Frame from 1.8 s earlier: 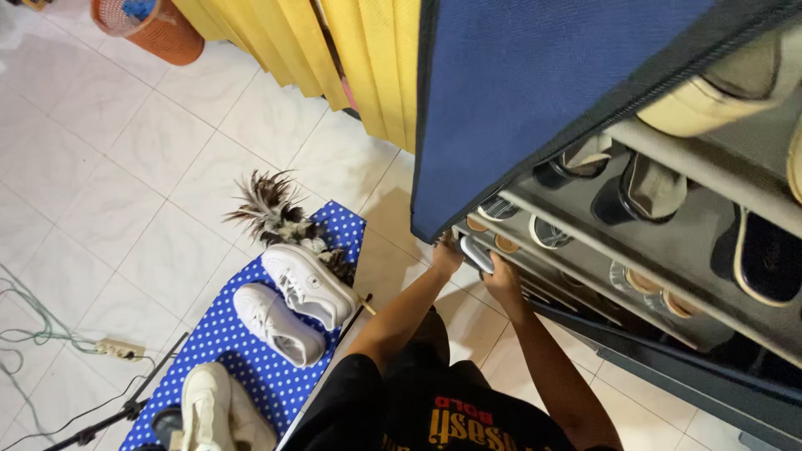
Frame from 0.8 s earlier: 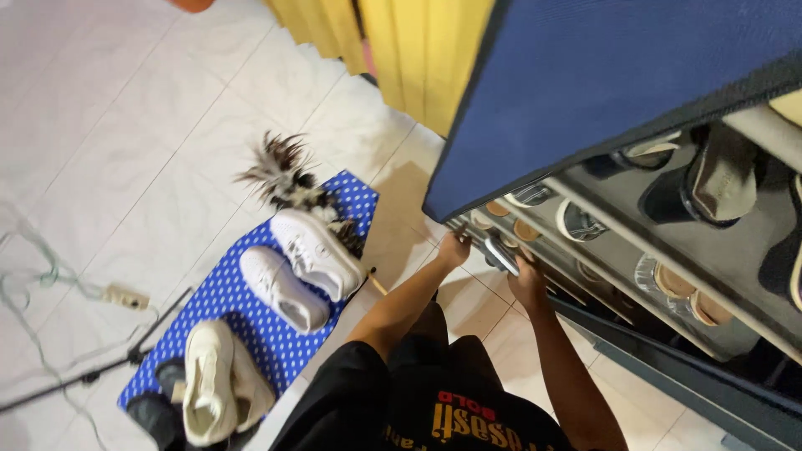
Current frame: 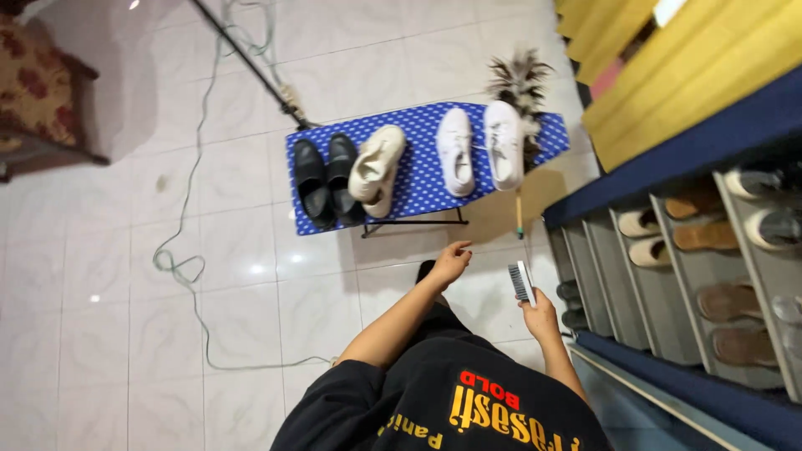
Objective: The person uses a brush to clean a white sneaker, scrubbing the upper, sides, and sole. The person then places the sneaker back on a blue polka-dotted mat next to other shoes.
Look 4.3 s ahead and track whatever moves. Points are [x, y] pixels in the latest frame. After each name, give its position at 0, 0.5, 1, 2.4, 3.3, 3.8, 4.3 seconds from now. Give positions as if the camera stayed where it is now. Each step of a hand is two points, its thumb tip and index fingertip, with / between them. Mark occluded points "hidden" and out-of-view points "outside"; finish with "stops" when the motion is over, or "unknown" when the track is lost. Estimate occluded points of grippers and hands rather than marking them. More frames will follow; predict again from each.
grey-white shoe brush with black bristles: [523, 283] [471, 244] [452, 225] [466, 239] [475, 235] [494, 220] [476, 231]
off-white thick-soled sneaker: [376, 164] [376, 164] [376, 164] [436, 233] [445, 249] [438, 247] [440, 243]
left hand: [473, 251]/[472, 241] [397, 238]/[401, 231] [396, 245]/[399, 240] [403, 195]/[449, 206] [423, 207]/[453, 221] [412, 202]/[450, 215] [416, 206]/[444, 211]
right hand: [523, 296]/[521, 289] [464, 260]/[472, 265] [438, 239]/[447, 244] [466, 258]/[485, 237] [468, 260]/[492, 243] [483, 246]/[510, 230] [474, 247]/[500, 229]

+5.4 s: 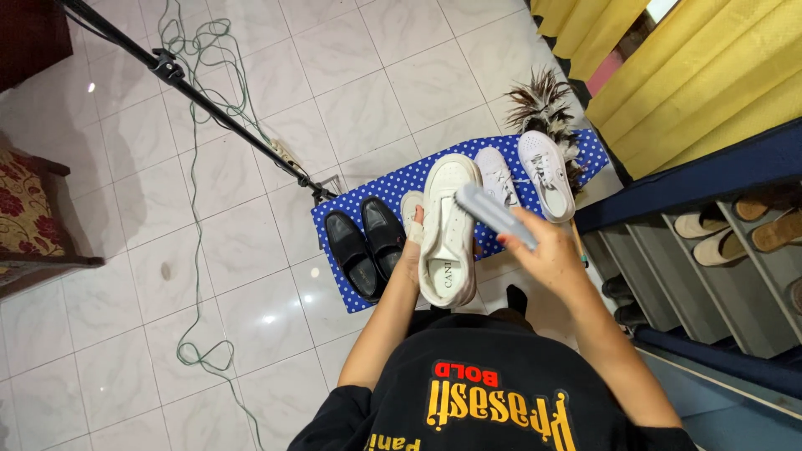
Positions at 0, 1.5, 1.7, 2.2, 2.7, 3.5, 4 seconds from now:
grey-white shoe brush with black bristles: [495, 215] [482, 268] [471, 257] [521, 237] [510, 240] [508, 209] [515, 190]
off-white thick-soled sneaker: [449, 231] [464, 229] [454, 235] [450, 251] [454, 257] [455, 239] [471, 254]
left hand: [415, 204]/[458, 207] [395, 240]/[442, 246] [411, 229]/[461, 237] [428, 221]/[481, 233] [435, 218]/[469, 225] [420, 215]/[448, 211] [443, 220]/[472, 224]
right hand: [501, 237]/[505, 211] [492, 286]/[487, 249] [481, 280]/[479, 246] [528, 258]/[537, 228] [528, 258]/[532, 223] [523, 242]/[523, 233] [522, 212]/[528, 199]

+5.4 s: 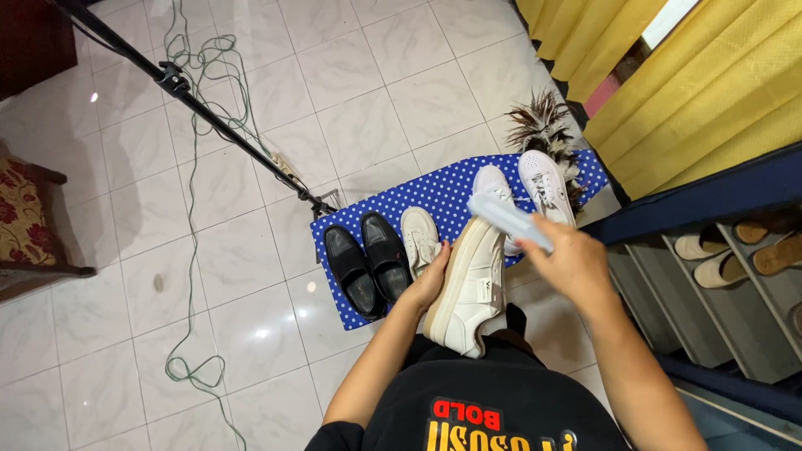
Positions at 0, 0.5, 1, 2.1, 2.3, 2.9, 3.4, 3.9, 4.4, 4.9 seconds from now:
grey-white shoe brush with black bristles: [509, 220] [482, 236] [486, 265] [515, 232] [464, 272] [495, 246] [463, 302] [503, 257] [533, 238] [526, 217]
off-white thick-soled sneaker: [470, 284] [469, 265] [471, 221] [447, 225] [450, 224] [447, 230] [454, 229] [443, 238] [447, 249] [453, 263]
left hand: [446, 241]/[471, 241] [429, 228]/[462, 230] [439, 194]/[429, 183] [401, 212]/[435, 199] [405, 216]/[436, 200] [436, 200]/[461, 193] [454, 218]/[471, 218] [453, 229]/[464, 231] [447, 226]/[475, 230] [431, 217]/[483, 231]
right hand: [520, 241]/[534, 215] [496, 255]/[506, 225] [508, 281]/[511, 246] [517, 255]/[535, 235] [475, 286]/[485, 258] [497, 269]/[506, 243] [474, 313]/[484, 278] [506, 283]/[522, 257] [523, 264]/[542, 244] [525, 244]/[537, 230]

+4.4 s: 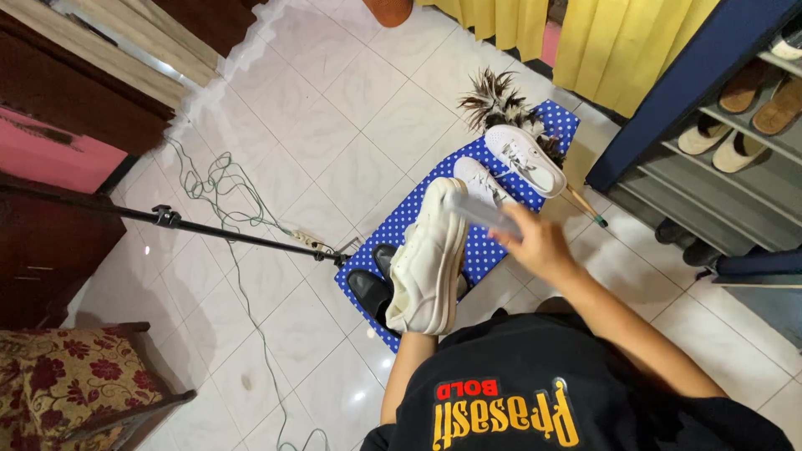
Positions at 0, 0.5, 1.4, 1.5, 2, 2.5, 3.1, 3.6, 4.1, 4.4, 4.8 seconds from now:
grey-white shoe brush with black bristles: [482, 214] [470, 199] [450, 231] [461, 210] [552, 184] [650, 199] [678, 269] [688, 298] [697, 247] [655, 295] [701, 246]
off-white thick-soled sneaker: [429, 259] [436, 268] [461, 253] [459, 250] [516, 264] [592, 283] [619, 269] [641, 226] [622, 208] [611, 209] [589, 212]
left hand: [417, 240]/[444, 231] [398, 239]/[447, 229] [462, 257]/[453, 214] [459, 257]/[448, 216] [510, 281]/[504, 213] [592, 273]/[585, 233] [594, 218]/[620, 247] [617, 178]/[644, 201] [612, 170]/[605, 167] [592, 171]/[567, 169] [555, 184]/[590, 181]
right hand: [485, 241]/[495, 215] [479, 223]/[488, 205] [468, 245]/[472, 216] [474, 233]/[481, 208] [580, 198]/[574, 207] [671, 214]/[674, 214] [697, 282]/[709, 260] [713, 304]/[723, 268] [709, 275]/[729, 241] [680, 305]/[692, 265] [705, 266]/[736, 237]

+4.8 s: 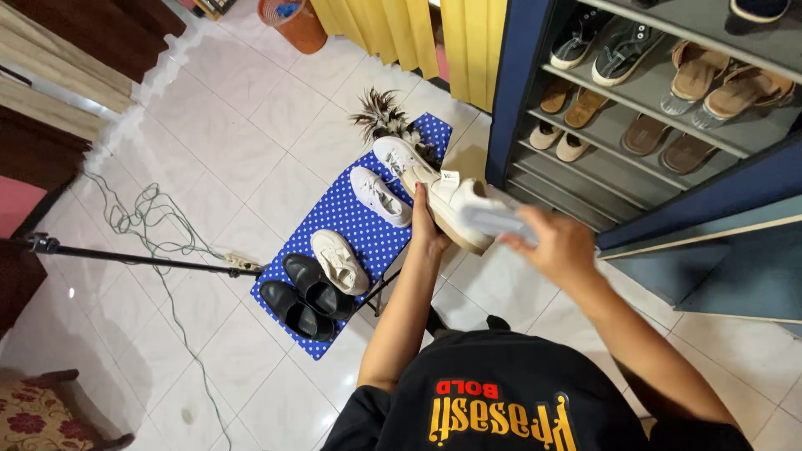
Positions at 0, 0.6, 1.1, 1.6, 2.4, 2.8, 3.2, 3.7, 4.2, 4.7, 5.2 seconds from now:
grey-white shoe brush with black bristles: [496, 222] [459, 259] [457, 256] [476, 224] [475, 259] [477, 262] [487, 224] [498, 207] [493, 214] [490, 244] [493, 227]
off-white thick-soled sneaker: [450, 204] [444, 204] [442, 205] [428, 211] [448, 205] [441, 200] [439, 214] [443, 223] [450, 225] [466, 241] [452, 239]
left hand: [418, 184]/[450, 179] [403, 191]/[434, 180] [404, 193]/[430, 180] [393, 200]/[422, 183] [427, 198]/[456, 185] [448, 204]/[452, 193] [450, 209]/[457, 202] [450, 213]/[465, 208] [442, 214]/[478, 209] [433, 210]/[487, 212] [434, 215]/[492, 220]
right hand: [498, 237]/[519, 213] [469, 266]/[489, 238] [466, 269]/[484, 240] [478, 245]/[499, 220] [487, 269]/[489, 251] [488, 273]/[486, 250] [489, 242]/[501, 226] [499, 224]/[518, 206] [494, 230]/[517, 222] [496, 260]/[504, 241] [497, 244]/[509, 224]

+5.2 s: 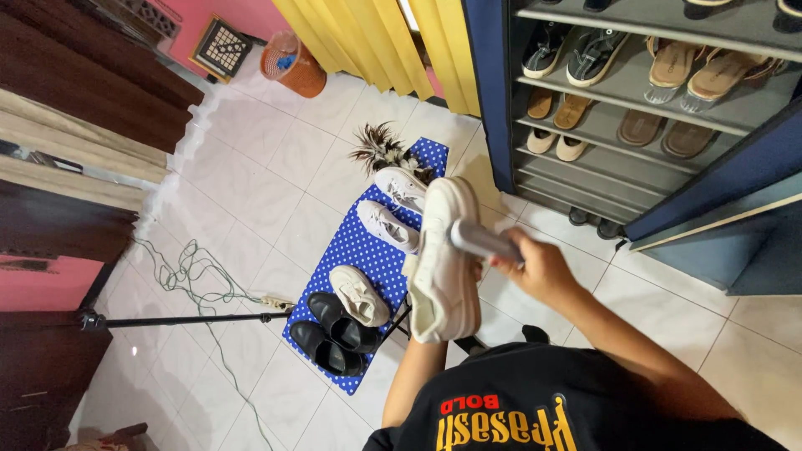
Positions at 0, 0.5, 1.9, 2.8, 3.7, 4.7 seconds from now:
grey-white shoe brush with black bristles: [485, 243] [504, 200] [481, 191] [478, 241] [468, 248] [464, 276]
off-white thick-soled sneaker: [446, 261] [456, 268] [462, 254] [463, 247] [446, 245] [430, 241]
left hand: [426, 240]/[482, 237] [422, 236]/[475, 234] [471, 262]/[442, 217] [421, 229]/[447, 230] [406, 228]/[428, 218] [413, 236]/[431, 221]
right hand: [490, 260]/[501, 238] [508, 218]/[520, 207] [485, 210]/[502, 190] [484, 259]/[491, 230] [475, 267]/[494, 249] [468, 296]/[477, 270]

